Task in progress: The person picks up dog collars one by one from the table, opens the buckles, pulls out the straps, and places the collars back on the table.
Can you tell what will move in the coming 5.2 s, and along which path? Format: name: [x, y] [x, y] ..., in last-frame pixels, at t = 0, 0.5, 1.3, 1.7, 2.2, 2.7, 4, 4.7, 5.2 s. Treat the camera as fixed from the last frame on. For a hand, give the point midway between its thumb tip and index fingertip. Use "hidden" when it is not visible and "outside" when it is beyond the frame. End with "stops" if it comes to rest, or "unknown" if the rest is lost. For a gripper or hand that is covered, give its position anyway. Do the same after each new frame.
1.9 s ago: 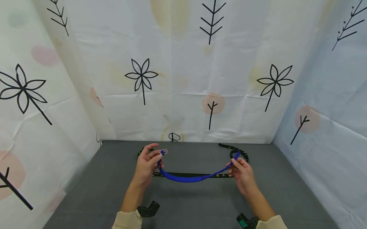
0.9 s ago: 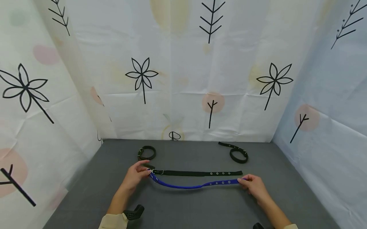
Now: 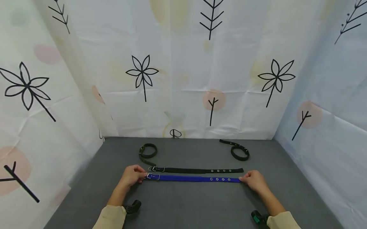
black dog collar: [239, 151] [239, 151] [239, 151] [239, 151] [239, 151] [239, 151] [238, 150] [231, 153] [227, 152]
left hand: [144, 176] [145, 174] [145, 174] [145, 172] [168, 161] [197, 156] [224, 159] [225, 159] [218, 154]
right hand: [243, 182] [243, 180] [243, 180] [246, 179] [249, 166] [251, 158] [247, 156] [240, 157] [235, 156]

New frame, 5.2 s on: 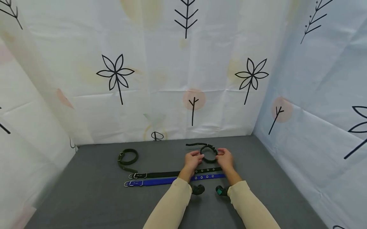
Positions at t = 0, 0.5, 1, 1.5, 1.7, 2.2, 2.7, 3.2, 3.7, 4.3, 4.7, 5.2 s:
black dog collar: [209, 153] [199, 152] [195, 156] [195, 167] [194, 171] [189, 178] [189, 174] [188, 172] [184, 171] stops
left hand: [201, 154] [192, 151] [188, 155] [185, 164] [180, 164] [186, 173] [185, 173] [186, 167] [182, 167] [182, 169] [180, 167] [182, 171]
right hand: [217, 154] [208, 152] [200, 152] [198, 164] [197, 168] [191, 174] [190, 171] [190, 167] [190, 163] [187, 167] [192, 160] [185, 171]

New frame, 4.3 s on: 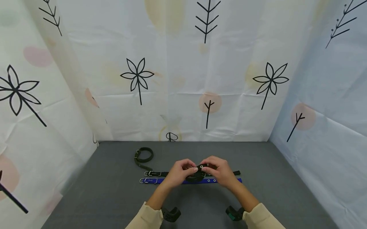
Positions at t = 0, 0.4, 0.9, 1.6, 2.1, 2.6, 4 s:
right hand: [201, 168] [207, 162] [199, 172] [207, 161] [205, 164] [201, 167] [199, 168]

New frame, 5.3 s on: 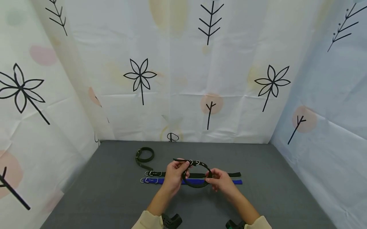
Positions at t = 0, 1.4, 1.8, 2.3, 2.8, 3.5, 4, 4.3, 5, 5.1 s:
black dog collar: [197, 174] [196, 189] [197, 190] [193, 189] [194, 181] [193, 191] [192, 188] stops
left hand: [188, 164] [186, 170] [186, 170] [165, 161] [155, 163] [148, 182] [144, 188] stops
right hand: [205, 179] [205, 175] [205, 179] [220, 169] [232, 167] [237, 183] [238, 189] [238, 189] [244, 189] [243, 189]

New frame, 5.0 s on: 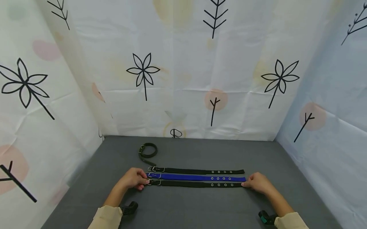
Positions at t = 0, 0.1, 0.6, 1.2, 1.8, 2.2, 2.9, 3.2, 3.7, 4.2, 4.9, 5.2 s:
olive green dog collar: [148, 151] [148, 151] [148, 151] [148, 151] [148, 151] [149, 152] [150, 154] [152, 156] [154, 156] [156, 152] [176, 152] [184, 157]
left hand: [146, 183] [145, 183] [139, 180] [145, 165] [137, 153] [137, 152] [139, 156] [140, 156] [144, 160] [148, 148] [171, 146] [180, 152]
right hand: [247, 188] [247, 188] [251, 186] [231, 170] [209, 173] [207, 178] stops

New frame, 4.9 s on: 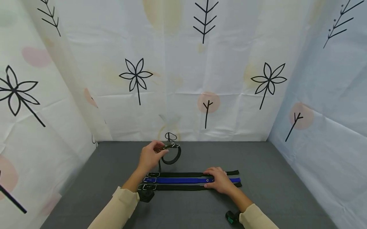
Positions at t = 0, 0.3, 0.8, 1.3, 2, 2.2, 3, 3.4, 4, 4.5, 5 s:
olive green dog collar: [170, 154] [179, 159] [185, 166] [189, 168] [192, 169] [193, 168] [189, 168] [190, 165] [190, 167] [192, 163] [192, 160]
left hand: [165, 149] [174, 155] [182, 163] [188, 167] stops

